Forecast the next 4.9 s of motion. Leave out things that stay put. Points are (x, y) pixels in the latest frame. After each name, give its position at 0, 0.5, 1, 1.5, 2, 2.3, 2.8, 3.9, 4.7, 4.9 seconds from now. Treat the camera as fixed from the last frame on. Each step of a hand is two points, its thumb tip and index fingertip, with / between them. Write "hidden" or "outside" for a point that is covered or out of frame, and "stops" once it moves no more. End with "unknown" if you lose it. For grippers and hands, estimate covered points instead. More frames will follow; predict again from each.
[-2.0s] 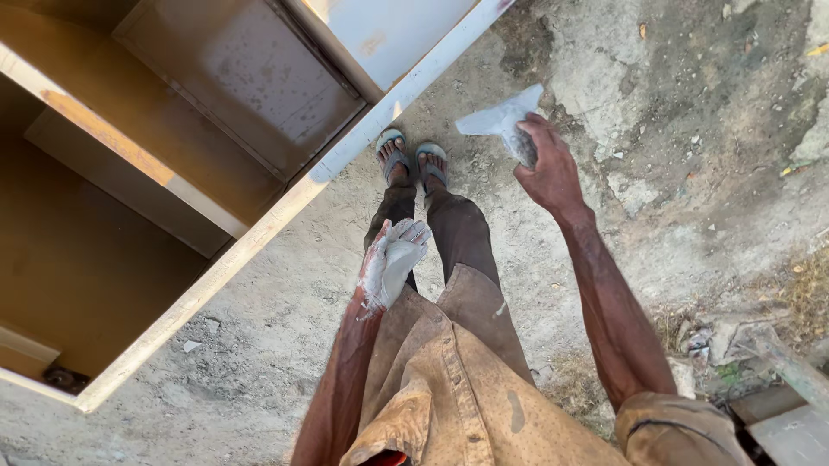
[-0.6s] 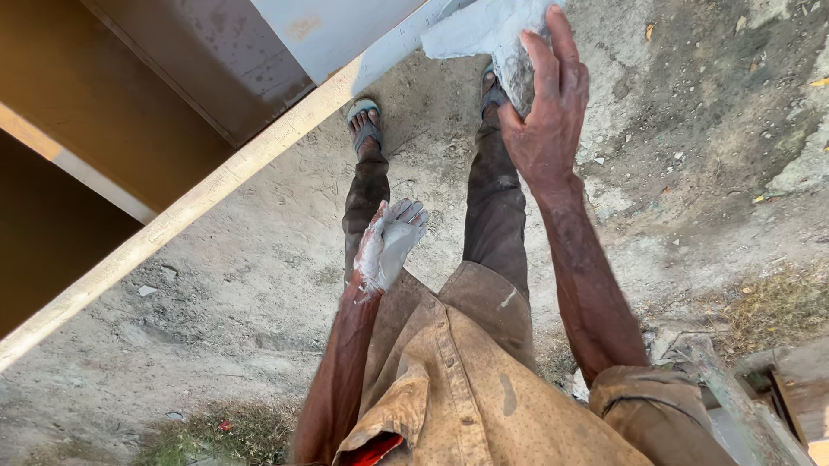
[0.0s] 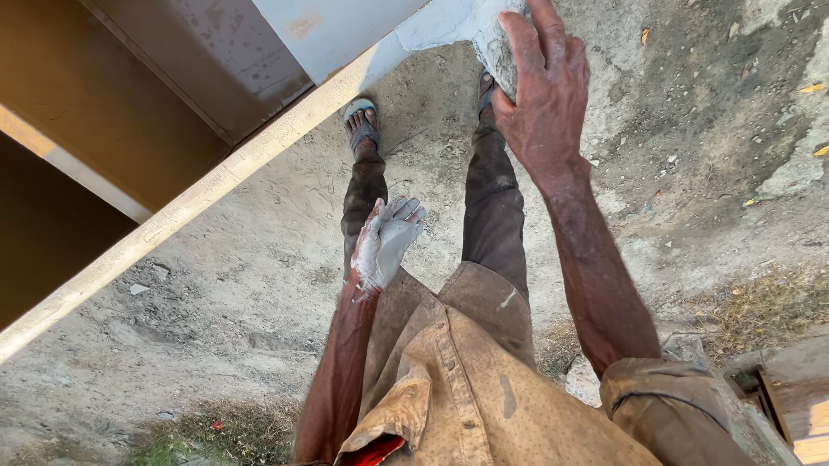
wide putty scraper: (487, 21) (548, 11) (549, 11) (520, 37) outside outside outside outside (579, 68) (637, 84)
lump of grey putty: (395, 243) (409, 241) (426, 239) (426, 232) (429, 230) (422, 229) (432, 224) (434, 216) (447, 189) (472, 148)
left hand: (375, 204)/(405, 201) (393, 208)/(414, 200) (414, 202)/(438, 201) (412, 195)/(438, 193) (410, 192)/(438, 186) (405, 189)/(431, 187) (420, 184)/(444, 183) (420, 175)/(444, 174) (431, 149)/(450, 137) (435, 99)/(486, 83)
right hand: (504, 91)/(512, 38) (540, 57)/(573, 11) (537, 72)/(563, 18) (525, 84)/(539, 31) (549, 51)/outside (543, 56)/outside (585, 26)/outside (596, 15)/outside (575, 110)/(585, 58) (652, 133)/(633, 79)

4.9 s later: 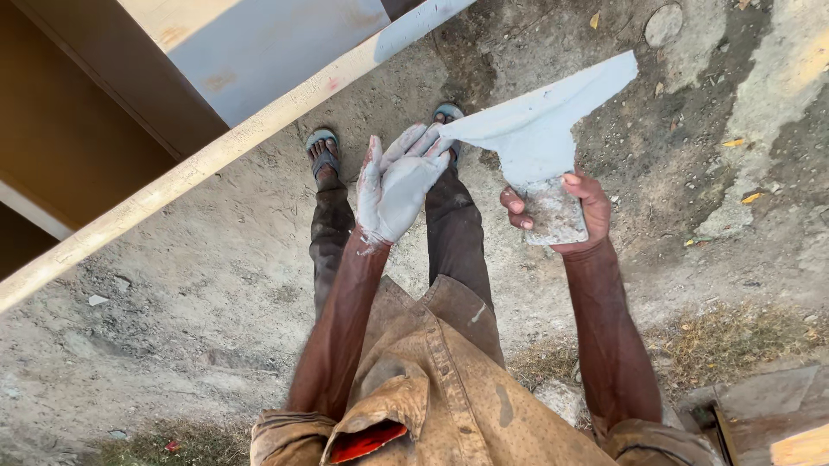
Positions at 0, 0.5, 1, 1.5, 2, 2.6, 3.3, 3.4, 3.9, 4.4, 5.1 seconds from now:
wide putty scraper: (540, 145) (516, 188) outside (266, 133) outside (36, 453) (494, 340) (542, 382) outside (773, 347) (740, 194)
lump of grey putty: (404, 188) (449, 159) (383, 269) (358, 299) (282, 356) (157, 401) (394, 359) (478, 370) outside (696, 366) (675, 178)
left hand: (368, 143)/(421, 130) (379, 129)/(447, 83) (334, 251)/(369, 219) (313, 291)/(336, 260) (250, 369)/(253, 335) (123, 413)/(83, 385) (311, 405)/(403, 289) (447, 420)/(536, 276) unknown
right hand: (551, 189)/(540, 140) (538, 242)/(522, 190) outside (338, 115)/(280, 116) outside outside/(70, 431) (542, 383)/(508, 316) (588, 418)/(545, 356) outside outside/(770, 357) (725, 269)/(766, 202)

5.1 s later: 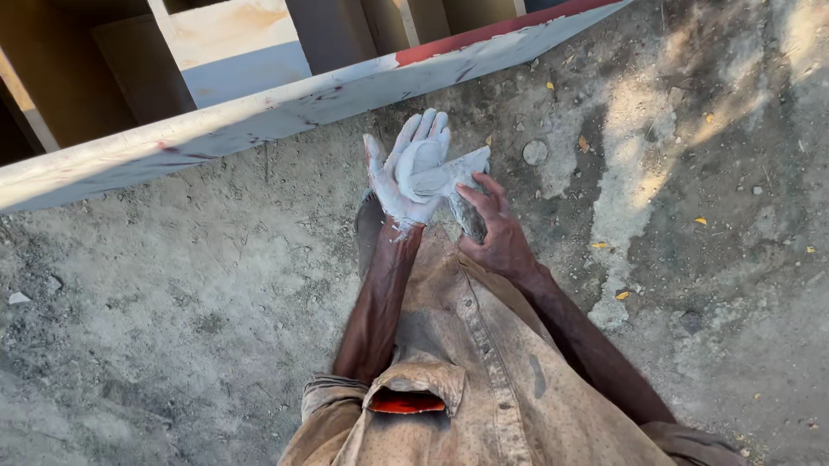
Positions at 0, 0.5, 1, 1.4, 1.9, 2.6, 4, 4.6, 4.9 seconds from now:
wide putty scraper: (456, 185) (425, 204) (432, 105) (409, 101) (428, 104) (422, 98) (429, 145) (445, 83) (458, 101)
lump of grey putty: (418, 168) (419, 156) (348, 224) (354, 254) (358, 249) (365, 243) (372, 239) (379, 244) (383, 241)
left hand: (360, 138)/(418, 111) (402, 109)/(432, 121) (330, 190)/(356, 192) (338, 225)/(362, 229) (346, 222)/(368, 224) (352, 213)/(375, 219) (360, 209)/(384, 213) (369, 213)/(388, 221) (375, 211)/(394, 219)
right hand: (466, 238)/(464, 187) (458, 240)/(436, 204) (429, 144)/(439, 106) (404, 123)/(415, 98) (426, 129)/(437, 102) (426, 133)/(429, 98) (434, 173)/(438, 139) (447, 104)/(456, 73) (453, 133)/(463, 97)

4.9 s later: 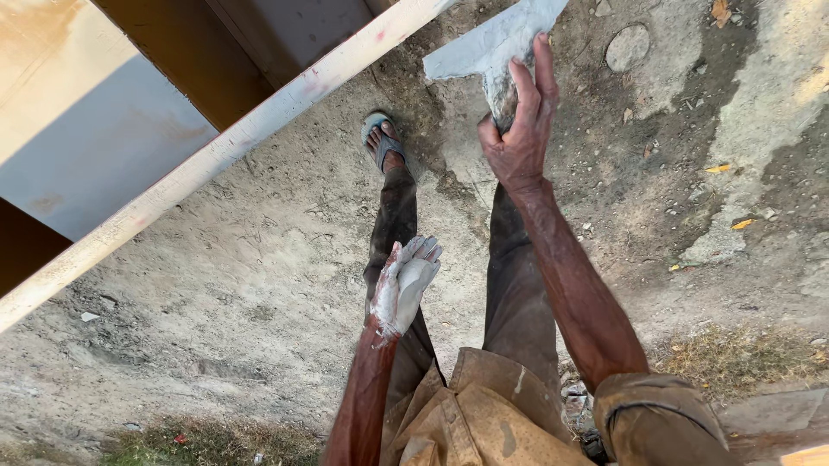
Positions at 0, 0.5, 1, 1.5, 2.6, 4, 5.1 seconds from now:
wide putty scraper: (501, 52) (508, 52) outside (532, 119) (530, 2) outside outside
lump of grey putty: (413, 285) (417, 276) (421, 271) (426, 226) (437, 262) (452, 243) (472, 238)
left hand: (393, 247)/(422, 239) (396, 235)/(427, 225) (398, 233)/(429, 223) (407, 194)/(430, 172) (427, 223)/(444, 222) (441, 205)/(458, 198) (463, 196)/(477, 190)
right hand: (497, 106)/(513, 56) (515, 111)/(526, 53) (532, 85)/(527, 7) (540, 183)/(549, 127) (543, 47)/outside (602, 43)/outside (616, 28)/outside

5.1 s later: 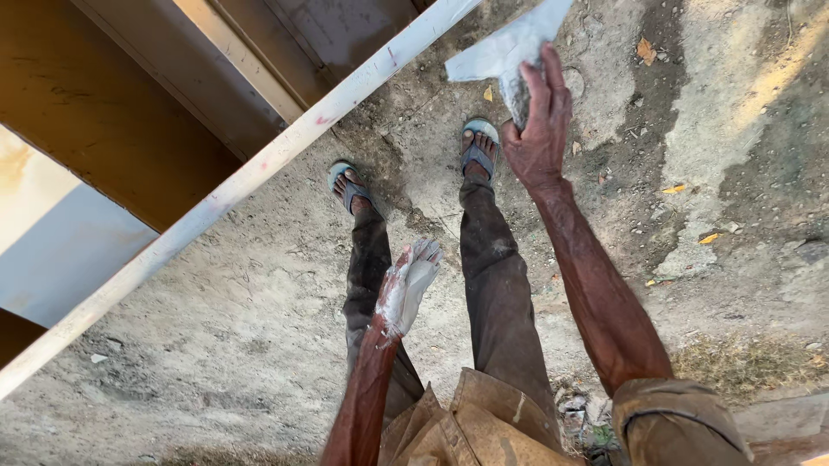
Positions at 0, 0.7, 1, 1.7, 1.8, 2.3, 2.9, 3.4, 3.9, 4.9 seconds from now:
wide putty scraper: (513, 54) (510, 12) (507, 25) outside outside outside outside outside outside outside
lump of grey putty: (418, 283) (417, 276) (422, 276) (445, 271) (451, 278) (475, 260) (471, 247) (463, 244) (465, 231) (504, 241)
left hand: (405, 247)/(424, 237) (403, 244)/(422, 233) (407, 243)/(428, 235) (430, 241)/(448, 230) (435, 247)/(453, 236) (459, 222)/(478, 213) (458, 210)/(477, 205) (451, 209)/(469, 204) (457, 193)/(471, 186) (490, 204)/(505, 201)
right hand: (518, 97)/(527, 47) (547, 78)/outside (532, 87)/(542, 16) (556, 1)/outside (538, 31)/outside (581, 28)/outside (619, 36)/outside (601, 65)/(601, 2) (643, 46)/outside outside

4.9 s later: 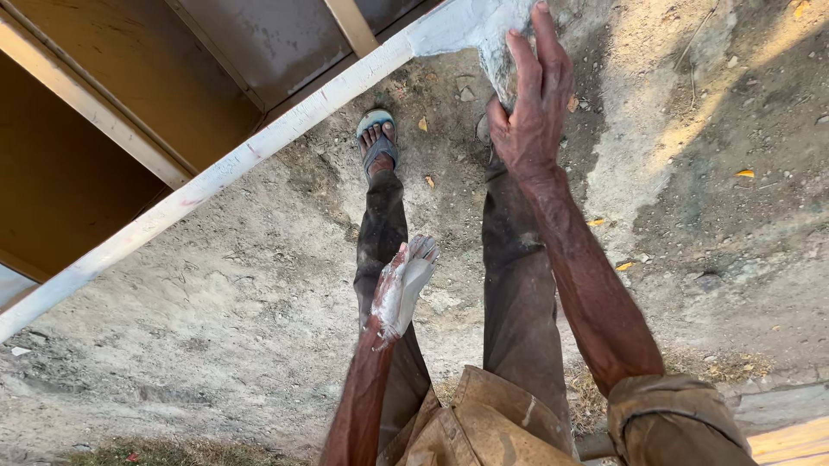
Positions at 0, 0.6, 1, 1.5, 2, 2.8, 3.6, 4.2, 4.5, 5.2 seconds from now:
wide putty scraper: (490, 28) (491, 27) (493, 111) (552, 11) (556, 27) outside (570, 41) outside (551, 14) (503, 220)
lump of grey putty: (414, 282) (423, 275) (418, 273) (425, 273) (432, 271) (441, 263) (442, 258) (442, 258) (442, 254) (477, 167)
left hand: (401, 248)/(422, 241) (410, 246)/(429, 233) (405, 240)/(426, 230) (412, 242)/(430, 234) (423, 243)/(436, 233) (431, 230)/(446, 224) (431, 221)/(447, 213) (429, 223)/(447, 216) (428, 221)/(447, 214) (413, 165)/(470, 123)
right hand: (496, 74)/(516, 37) (522, 101)/(521, 41) (516, 165)/(506, 112) (553, 58)/(580, 12) (542, 79)/(572, 34) (570, 66)/(588, 9) (566, 101)/(581, 45) (582, 63)/outside (566, 87)/(575, 23) (520, 290)/(525, 238)

